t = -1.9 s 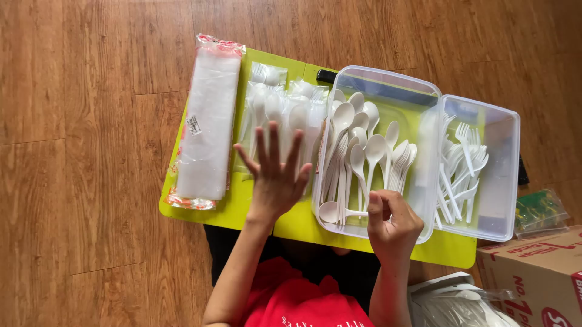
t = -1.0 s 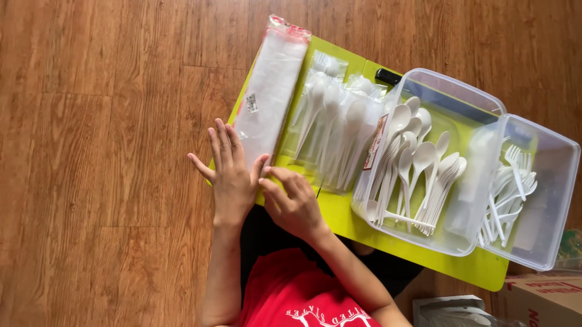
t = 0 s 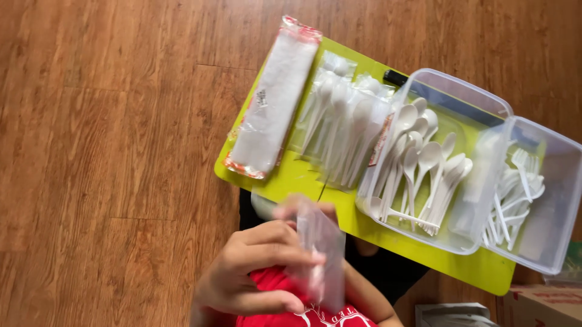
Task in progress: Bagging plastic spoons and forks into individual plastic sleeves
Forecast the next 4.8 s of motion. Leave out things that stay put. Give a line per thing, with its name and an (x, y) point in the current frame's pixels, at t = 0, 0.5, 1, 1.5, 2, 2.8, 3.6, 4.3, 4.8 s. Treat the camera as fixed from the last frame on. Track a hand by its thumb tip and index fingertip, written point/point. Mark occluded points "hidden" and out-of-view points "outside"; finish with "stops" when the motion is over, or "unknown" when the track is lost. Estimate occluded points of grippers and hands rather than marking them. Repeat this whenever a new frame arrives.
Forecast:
clear plastic sleeve: (321, 254) (403, 215) (436, 206) (436, 213) (440, 216) (436, 214) (437, 219) (446, 221) (436, 219)
white plastic fork: (524, 176) (524, 176) (524, 176) (528, 180) (533, 186) outside outside (520, 191) outside
left hand: (302, 310)/(318, 259) (430, 219)/(440, 210) (455, 214)/(437, 217) (447, 206)/(445, 208) (453, 201)/(448, 201) (454, 222)/(449, 196) (452, 224)/(462, 193) (465, 217)/(467, 209) (458, 225)/(453, 212)
right hand: (309, 209)/(282, 215) (401, 258)/(393, 246) (484, 210)/(508, 198) (514, 212)/(514, 212) (546, 219)/(538, 208) (553, 211)/(541, 198) (562, 221)/(549, 208) (496, 202)/(489, 195) (578, 227)/(557, 215)

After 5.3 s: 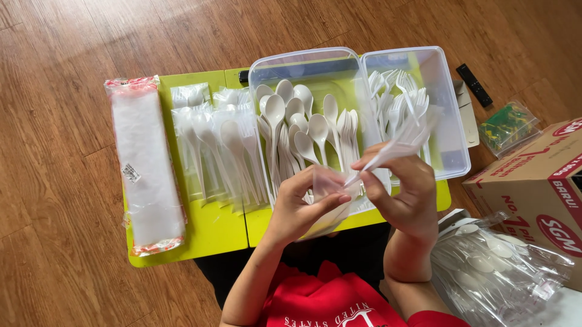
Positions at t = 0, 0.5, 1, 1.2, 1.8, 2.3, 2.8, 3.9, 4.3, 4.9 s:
clear plastic sleeve: (329, 202) (325, 205) (330, 212) (332, 212) (331, 210) (333, 211) (336, 211) (333, 215) (334, 214) (343, 221)
white plastic fork: (391, 151) (380, 163) (378, 183) (370, 174) (374, 166) (370, 165) (374, 159) (369, 174) (364, 170) (379, 170)
white plastic spoon: hidden hidden hidden (277, 126) (277, 118) (280, 90) (476, 115) (391, 171) (366, 172) (373, 164)
left hand: (351, 195)/(342, 188) (346, 195)/(341, 181) (350, 195)/(351, 187) (348, 191)/(350, 180) (349, 190)/(351, 178) (350, 193)/(351, 181) (349, 189)/(351, 181) (352, 195)/(354, 181) (352, 197)/(354, 192) (358, 196)/(364, 187)
right hand: (362, 173)/(359, 169) (353, 184)/(353, 173) (320, 103)/(312, 85) (298, 119)/(274, 110) (283, 101)/(265, 99) (299, 102)/(301, 90) (557, 96)/outside (409, 181)/(395, 148) (353, 155)/(343, 124) (345, 119)/(345, 123)

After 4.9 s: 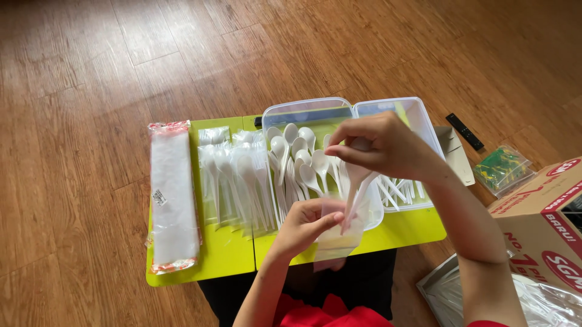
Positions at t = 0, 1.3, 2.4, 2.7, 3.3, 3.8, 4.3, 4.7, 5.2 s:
clear plastic sleeve: (336, 236) (335, 231) (302, 208) (289, 224) (313, 186) (319, 201) (322, 210) (321, 203) (328, 217)
white plastic fork: (362, 189) hidden hidden hidden (326, 200) (328, 203) (332, 210) (332, 205) (328, 209)
white plastic spoon: (355, 182) hidden (298, 213) (294, 225) (307, 195) (312, 205) (315, 212) (314, 209) (322, 225)
left hand: (348, 214)/(353, 207) (334, 206)/(338, 202) (330, 241)/(297, 219) (328, 239)/(313, 217) (328, 237)/(314, 223) (323, 238)/(318, 215) (320, 230)/(308, 224) (329, 243)/(306, 211) (316, 226)/(315, 224)
right hand: (331, 147)/(332, 150) (338, 215)/(331, 209) (332, 245)/(332, 242) (333, 231)/(331, 227) (322, 227)/(328, 227) (326, 230)/(320, 212) (324, 240)/(325, 223) (327, 228)/(328, 217) (328, 235)/(324, 222)

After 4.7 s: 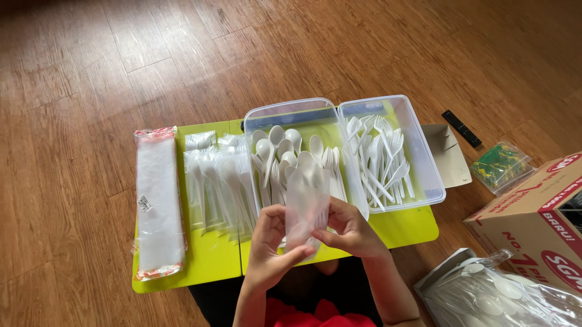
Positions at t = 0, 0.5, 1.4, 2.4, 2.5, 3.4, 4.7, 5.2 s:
clear plastic sleeve: (306, 207) (312, 221) (292, 211) (289, 257) (285, 255) (203, 192) stops
white plastic fork: (317, 209) (312, 213) (301, 221) hidden hidden hidden hidden hidden
white plastic spoon: (300, 213) (307, 229) (288, 223) (288, 253) (285, 251) (198, 190) hidden hidden
left hand: (314, 247)/(291, 216) (300, 231)/(299, 228) (289, 251)/(279, 223) (279, 259)/(277, 239) (277, 256)/(281, 241) (198, 185)/(177, 165) (239, 179)/(207, 158) (237, 188)/(205, 160)
right hand: (313, 233)/(314, 221) (312, 240)/(309, 226) (306, 246)/(305, 223) (300, 249)/(301, 245) (299, 244)/(296, 237) (286, 208)/(284, 185) (283, 212)/(279, 187) (279, 212)/(275, 193)

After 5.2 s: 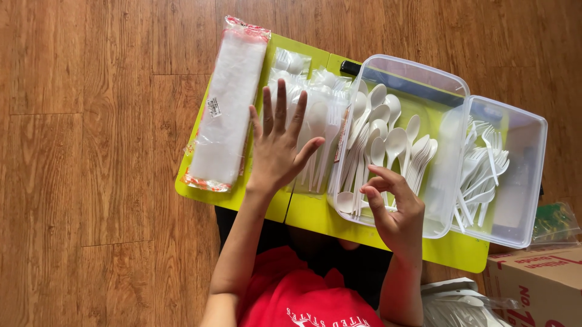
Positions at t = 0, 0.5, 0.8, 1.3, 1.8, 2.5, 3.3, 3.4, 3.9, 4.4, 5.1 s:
large clear tub of spoons: (399, 145) (399, 145) (399, 145) (399, 145) (399, 145) (399, 145) (399, 145) (399, 145) (399, 145) (399, 145) (409, 175)
small clear tub of forks: (497, 171) (497, 171) (497, 171) (497, 171) (497, 171) (497, 171) (497, 171) (497, 171) (497, 171) (497, 171) (506, 203)
clear plastic sleeve: hidden hidden (224, 132) (204, 185) (351, 257) (392, 227) (409, 228) (414, 233) (420, 227) (408, 233) (434, 252)
white plastic fork: hidden hidden hidden hidden hidden hidden (508, 169) (518, 170) (530, 170) (510, 181) (492, 194)
left hand: (325, 140)/(304, 92) (228, 171)/(177, 142) (213, 172)/(195, 153) (212, 198)/(206, 201) (342, 277)/(338, 271) (425, 208)/(420, 161) (420, 197)/(437, 186) (429, 200)/(438, 189) (421, 198)/(437, 196) (404, 224)/(430, 230) (420, 247)/(437, 245)
right hand: (368, 190)/(371, 167) (297, 225)/(293, 215) (228, 206)/(217, 193) (238, 210)/(238, 206) (345, 270)/(371, 265) (465, 194)/(485, 170) (496, 184)/(494, 181) (516, 185)/(512, 180) (527, 188)/(526, 184) (497, 203)/(495, 207) (487, 231)/(487, 228)

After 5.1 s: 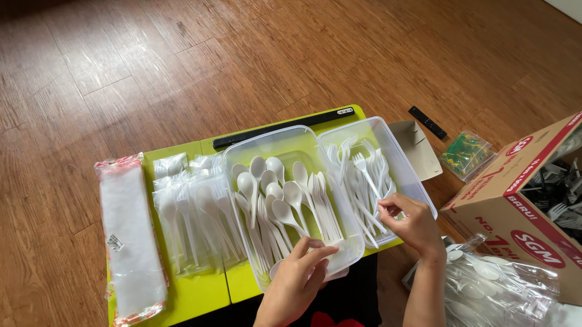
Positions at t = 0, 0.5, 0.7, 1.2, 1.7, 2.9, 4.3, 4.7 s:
clear plastic sleeve: (335, 261) (322, 262) (322, 264) (323, 269) (322, 278) (320, 271) (310, 267) (303, 276)
white plastic fork: (368, 179) (393, 179) (336, 206) (301, 244) (327, 241) (382, 237) (325, 240) (308, 253)
left hand: (325, 263)/(337, 251) (319, 255)/(329, 251) (311, 249)/(325, 235) (317, 260)/(328, 250) (326, 275)/(334, 267) (330, 268)/(327, 258) (313, 259)/(307, 246) (294, 246)/(285, 250)
right hand: (384, 209)/(382, 206) (419, 208)/(421, 209) (369, 252)/(376, 263) (332, 266)/(336, 231) (327, 238)/(328, 235) (410, 225)/(414, 221) (320, 247)/(322, 210) (312, 212)/(311, 188)

